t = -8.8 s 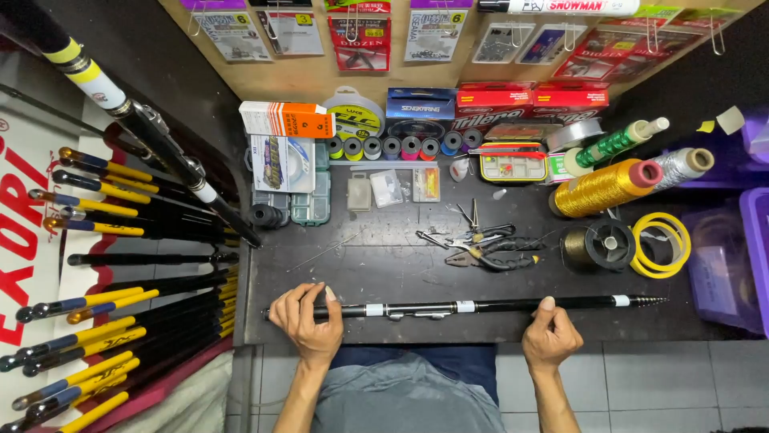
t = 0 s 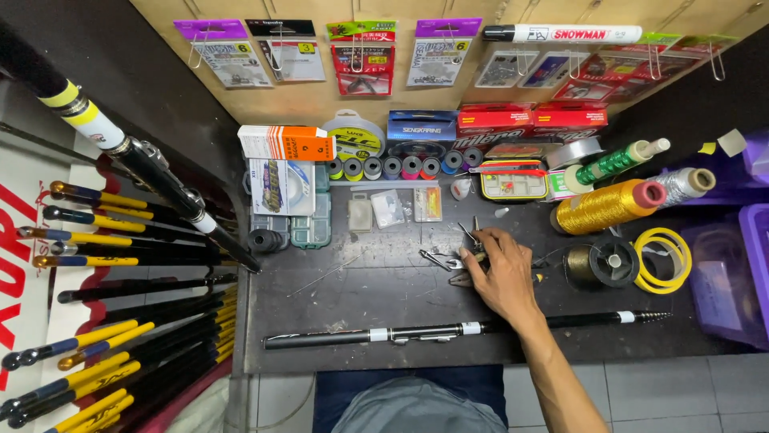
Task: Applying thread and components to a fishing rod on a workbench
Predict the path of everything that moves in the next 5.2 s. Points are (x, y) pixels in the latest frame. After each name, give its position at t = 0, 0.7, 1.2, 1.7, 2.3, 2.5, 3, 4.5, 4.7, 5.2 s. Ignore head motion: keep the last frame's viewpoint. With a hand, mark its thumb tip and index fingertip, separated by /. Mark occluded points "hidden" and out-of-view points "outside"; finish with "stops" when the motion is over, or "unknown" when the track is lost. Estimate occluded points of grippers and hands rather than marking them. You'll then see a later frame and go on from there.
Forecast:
black thread spool: (267, 241) (267, 241) (267, 241) (267, 241) (267, 241) (267, 241) (267, 241) (337, 248) (422, 266) (432, 290)
right hand: (463, 254)/(474, 236) (463, 260)/(473, 241) (505, 294)/(512, 272) (617, 302)/(623, 290) (590, 301)/(598, 289) (584, 295)/(585, 302) (542, 293)/(560, 265) (507, 297)/(511, 274) (473, 304)/(488, 256) (477, 289)/(468, 283)

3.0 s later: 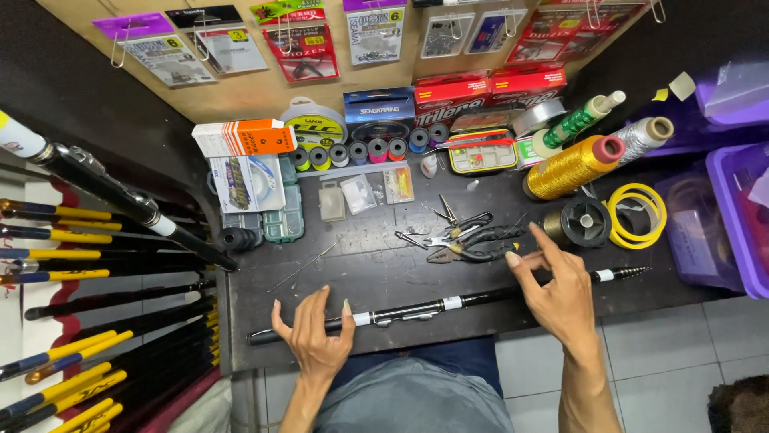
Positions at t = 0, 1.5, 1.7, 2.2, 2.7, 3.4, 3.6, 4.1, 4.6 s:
black thread spool: (240, 238) (301, 236) (386, 244) (397, 266) (385, 275) (359, 279) (358, 270) (354, 247) (364, 212)
left hand: (345, 304)/(327, 289) (302, 251)/(280, 235) (373, 256)/(362, 231) (389, 253)/(394, 240) (409, 282)/(401, 259) (388, 293)/(387, 272) (389, 286)/(385, 264) (382, 255)/(381, 239) (395, 218)/(391, 202)
right hand: (511, 258)/(527, 229) (475, 266)/(476, 243) (439, 276)/(448, 226) (441, 261)/(432, 256) (472, 254)/(467, 252) (651, 286)/(655, 280) (670, 305)/(673, 299) (694, 357)/(694, 356) (665, 405)/(665, 406)

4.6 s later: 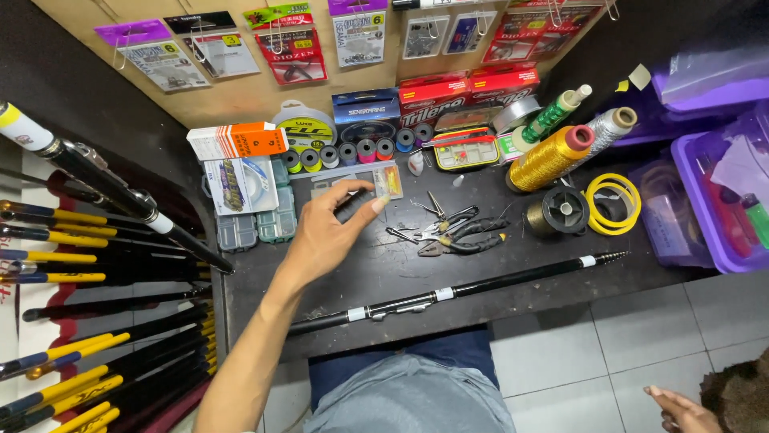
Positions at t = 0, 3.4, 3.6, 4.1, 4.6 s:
black thread spool: (353, 203) (448, 249) (449, 255) (420, 255) (386, 243)
left hand: (382, 206)/(378, 193) (333, 335)/(317, 326) (407, 255)/(412, 233) (426, 266)/(426, 237) (391, 248)/(395, 234)
right hand: (652, 386)/(652, 388) (469, 238)/(448, 231) (470, 247)/(449, 234) (479, 257)/(474, 247) (573, 307)/(565, 316)

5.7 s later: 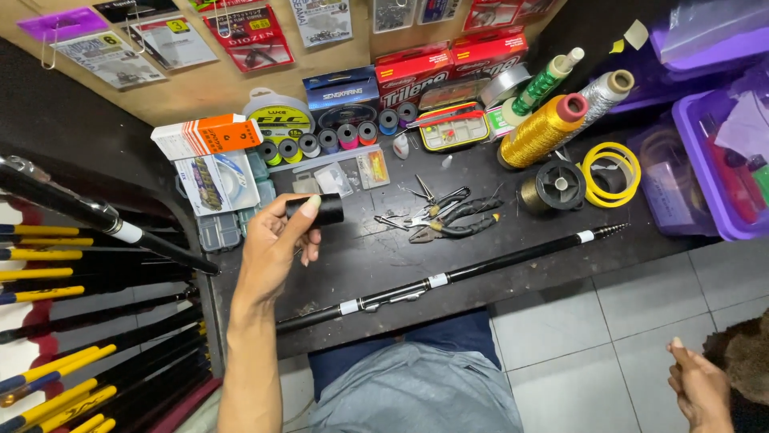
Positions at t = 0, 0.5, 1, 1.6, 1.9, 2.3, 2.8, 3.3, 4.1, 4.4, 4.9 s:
black thread spool: (315, 210) (320, 209) (296, 202) (299, 184) (324, 200) (330, 213) (329, 214) (330, 218) (327, 224) stops
left hand: (316, 205)/(324, 204) (321, 202)/(328, 196) (271, 190)/(298, 201) (298, 185)/(297, 170) (332, 207)/(324, 184) (337, 219)/(331, 197) (336, 220)/(330, 199) (336, 224)/(330, 202) (332, 231)/(329, 209) stops
right hand: (675, 341)/(668, 346) (707, 392)/(706, 404) (689, 398)/(694, 415) (661, 384)/(669, 402) (659, 301)/(665, 316) (594, 198)/(607, 174) (600, 193)/(607, 193) (588, 194)/(597, 183) (573, 207)/(592, 207) (594, 189)/(600, 188) (635, 185)/(631, 185)

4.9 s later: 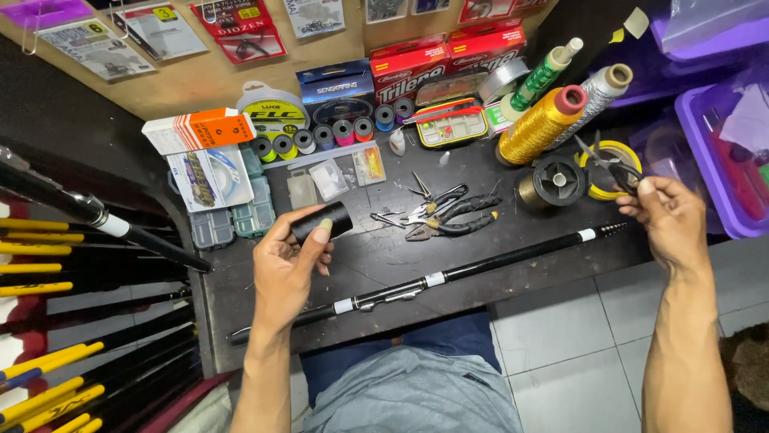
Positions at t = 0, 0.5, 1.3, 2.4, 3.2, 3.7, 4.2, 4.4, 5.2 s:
black thread spool: (321, 224) (317, 219) (351, 217) (364, 202) (364, 201) (347, 203) (343, 209) (348, 210) (383, 215)
black-handled scissors: (614, 168) (722, 184) (532, 217) (393, 305) (403, 290) (493, 230) (615, 193) (630, 169) (567, 179)
left hand: (327, 228)/(325, 208) (319, 222)/(322, 206) (355, 225)/(355, 201) (361, 215)/(368, 194) (360, 213)/(366, 189) (341, 214)/(349, 191) (338, 219)/(346, 198) (341, 219)/(351, 198) (376, 225)/(388, 209)
right hand: (640, 184)/(636, 184) (724, 251)/(726, 216) (556, 279)/(547, 271) (419, 313)/(376, 311) (434, 291)/(384, 297) (485, 250)/(490, 218) (612, 220)/(618, 185) (623, 192)/(636, 167) (433, 235)/(438, 179)

